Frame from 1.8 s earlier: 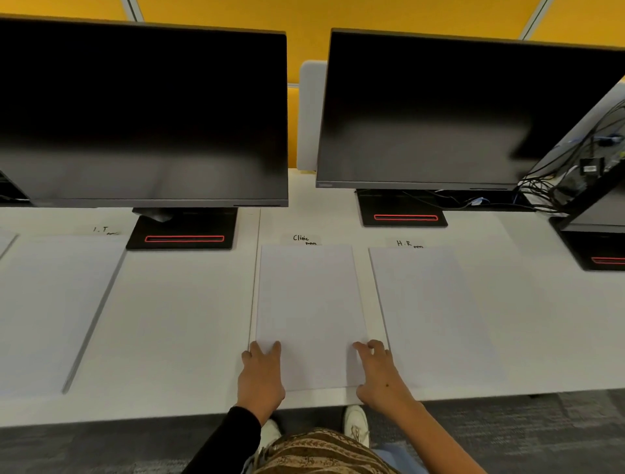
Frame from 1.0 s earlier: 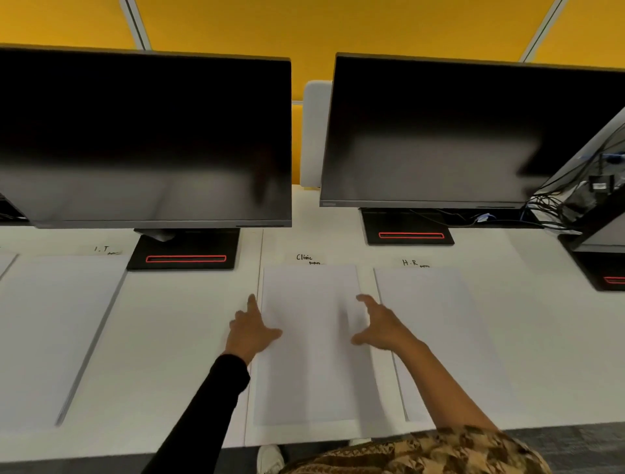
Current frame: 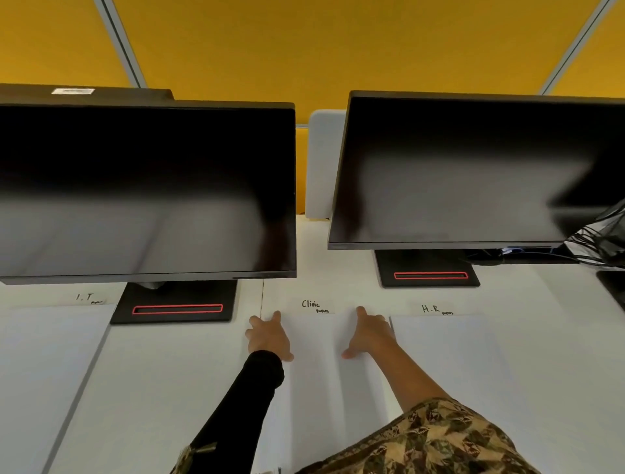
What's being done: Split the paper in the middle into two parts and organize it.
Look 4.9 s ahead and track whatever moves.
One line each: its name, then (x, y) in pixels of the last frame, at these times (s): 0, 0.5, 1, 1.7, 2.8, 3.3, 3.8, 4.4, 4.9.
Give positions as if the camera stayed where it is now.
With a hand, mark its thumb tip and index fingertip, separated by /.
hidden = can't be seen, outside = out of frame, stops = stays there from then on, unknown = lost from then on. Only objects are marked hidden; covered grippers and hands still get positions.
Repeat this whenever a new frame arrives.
left hand: (293, 353)/(274, 312) (293, 355)/(267, 301) (378, 391)/(353, 342) outside/(439, 440) outside/(434, 448) (358, 459)/(347, 435) outside/(58, 464) outside outside
right hand: (342, 353)/(361, 309) (345, 344)/(368, 292) (459, 384)/(470, 361) outside/(542, 438) outside/(539, 447) (441, 467)/(428, 444) (180, 467)/(178, 448) (63, 422)/(73, 401) (51, 402)/(71, 381)

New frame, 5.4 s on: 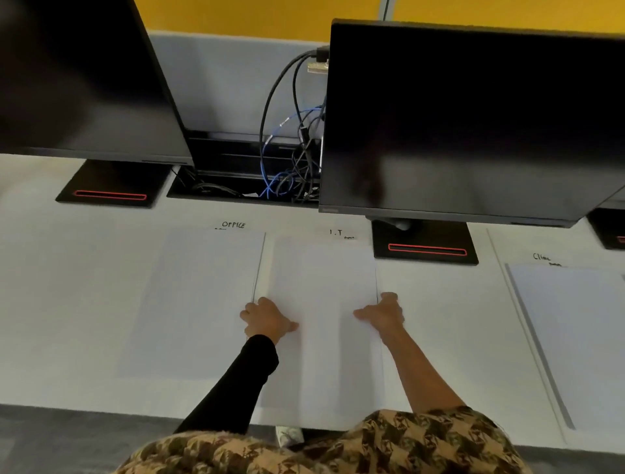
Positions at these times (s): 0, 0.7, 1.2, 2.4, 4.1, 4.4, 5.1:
stack of white paper (I.T pile): (322, 321) (335, 297) (362, 262) (365, 276) hidden (385, 252) (358, 267)
left hand: (297, 322)/(263, 308) (306, 306)/(302, 286) (342, 257)/(317, 230) (322, 215)/(302, 206) unknown
right hand: (354, 312)/(381, 300) (381, 281)/(386, 270) (403, 249)/(427, 235) (467, 228)/(439, 236) (258, 263)/(284, 185) (267, 250)/(296, 170) (441, 204)/(431, 200)

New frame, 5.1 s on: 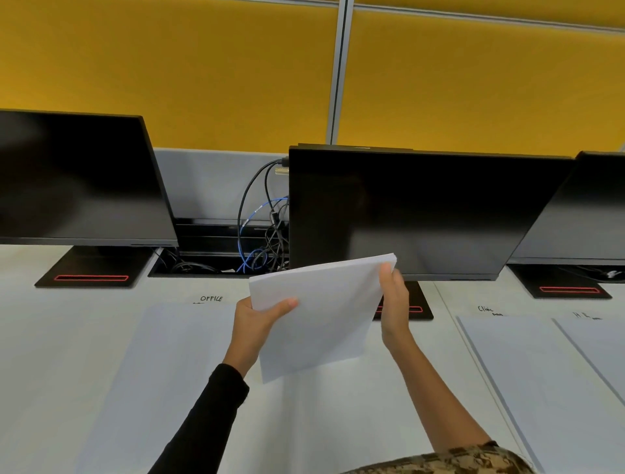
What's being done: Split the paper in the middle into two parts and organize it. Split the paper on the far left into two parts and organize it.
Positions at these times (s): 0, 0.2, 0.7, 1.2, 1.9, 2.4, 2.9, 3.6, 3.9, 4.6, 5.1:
stack of white paper (I.T pile): (320, 318) (320, 320) (322, 319) (319, 318) (322, 322) (321, 321) (329, 351) (305, 372) (300, 386) (299, 380) (302, 378)
left hand: (296, 299)/(288, 287) (293, 298)/(281, 279) (297, 281)/(269, 263) (264, 272)/(278, 288) (272, 295)/(276, 293) (266, 324)/(276, 326) (267, 353)/(272, 345) (242, 368)/(239, 379) (237, 391)/(241, 398) (243, 376)/(246, 380) (244, 371)/(246, 382)
right hand: (379, 263)/(374, 262) (374, 271)/(363, 273) (394, 253)/(373, 274) (389, 254)/(373, 273) (383, 290)/(375, 286) (373, 319)/(367, 310) (369, 342)/(365, 329) (358, 367)/(355, 373) (354, 383)/(353, 385) (347, 371)/(352, 373) (355, 367)/(354, 376)

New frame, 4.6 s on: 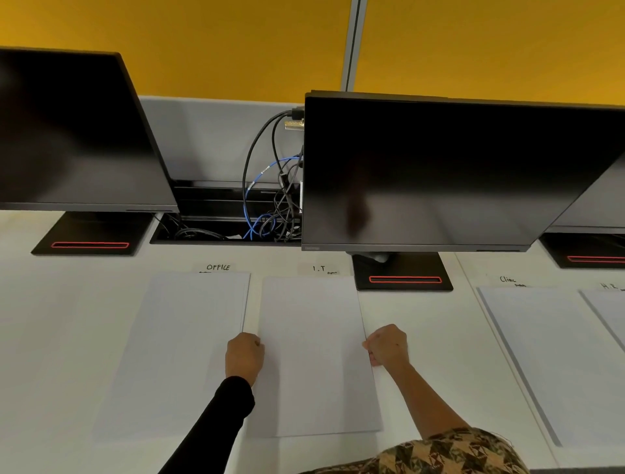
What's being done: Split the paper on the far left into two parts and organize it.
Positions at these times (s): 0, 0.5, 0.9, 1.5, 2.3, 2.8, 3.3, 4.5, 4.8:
stack of white paper (Office pile): (178, 350) (178, 350) (178, 350) (178, 350) (178, 350) (178, 350) (178, 350) (169, 360) (175, 358)
left hand: (255, 348)/(259, 353) (256, 344)/(259, 356) (278, 384)/(254, 350) (272, 424)/(276, 368) (287, 429)/(271, 365) (246, 357)/(228, 332) (156, 352)/(139, 331) (142, 361)/(121, 339) (137, 348)/(141, 334)
right hand: (362, 343)/(367, 345) (370, 340)/(370, 350) (359, 395)/(370, 357) (372, 427)/(362, 377) (367, 430)/(363, 365) (331, 366)/(331, 339) (235, 344)/(242, 327) (195, 354)/(239, 329) (206, 351)/(231, 328)

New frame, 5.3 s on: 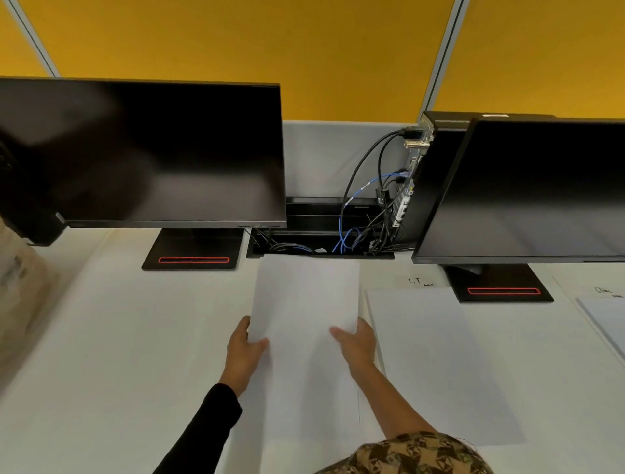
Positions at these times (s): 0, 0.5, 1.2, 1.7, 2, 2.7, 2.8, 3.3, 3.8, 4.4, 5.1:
stack of white paper (Office pile): (305, 347) (307, 287) (303, 284) (309, 282) (307, 287) (303, 289) (306, 289) (307, 287) (305, 291) stops
left hand: (272, 339)/(269, 323) (286, 283)/(260, 257) (257, 227)/(242, 227) (289, 267)/(271, 248) (279, 260)/(267, 247) (274, 260)/(265, 247) (273, 261)/(266, 247) (277, 258)/(265, 245) (275, 258)/(259, 248) (239, 231)/(251, 254) (242, 262)/(252, 261)
right hand: (328, 328)/(347, 319) (348, 265)/(363, 255) (357, 228)/(349, 233) (356, 243)/(358, 242) (344, 235)/(398, 213) (320, 261)/(336, 210) (329, 256)/(347, 205) (351, 260)/(359, 247) (354, 251)/(352, 250) (374, 230)/(365, 256) (373, 279)/(359, 280)

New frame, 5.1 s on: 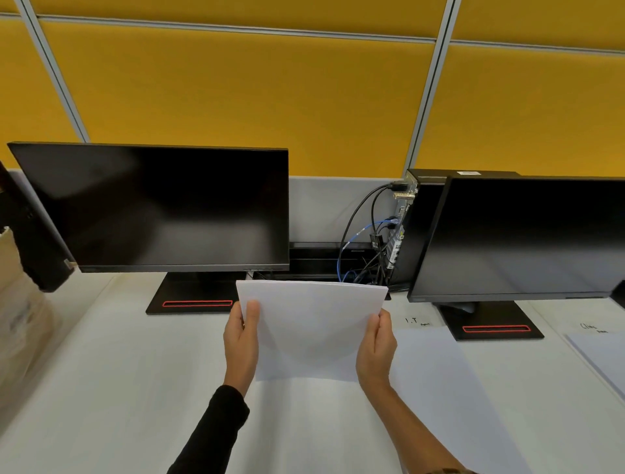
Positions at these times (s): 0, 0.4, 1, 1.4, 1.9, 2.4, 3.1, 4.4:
stack of white paper (Office pile): (311, 330) (311, 327) (309, 326) (315, 363) (319, 410) stops
left hand: (254, 300)/(262, 298) (251, 329)/(263, 325) (251, 346)/(260, 343) (256, 371)/(254, 378) (260, 419)/(260, 421) (257, 422)/(262, 419) (264, 425)/(261, 419) outside/(285, 431)
right hand: (374, 314)/(361, 315) (368, 336)/(360, 328) (364, 349)/(357, 345) (372, 375)/(369, 378) (379, 425)/(382, 423) (376, 416)/(378, 417) (371, 416)/(373, 397) outside/(362, 436)

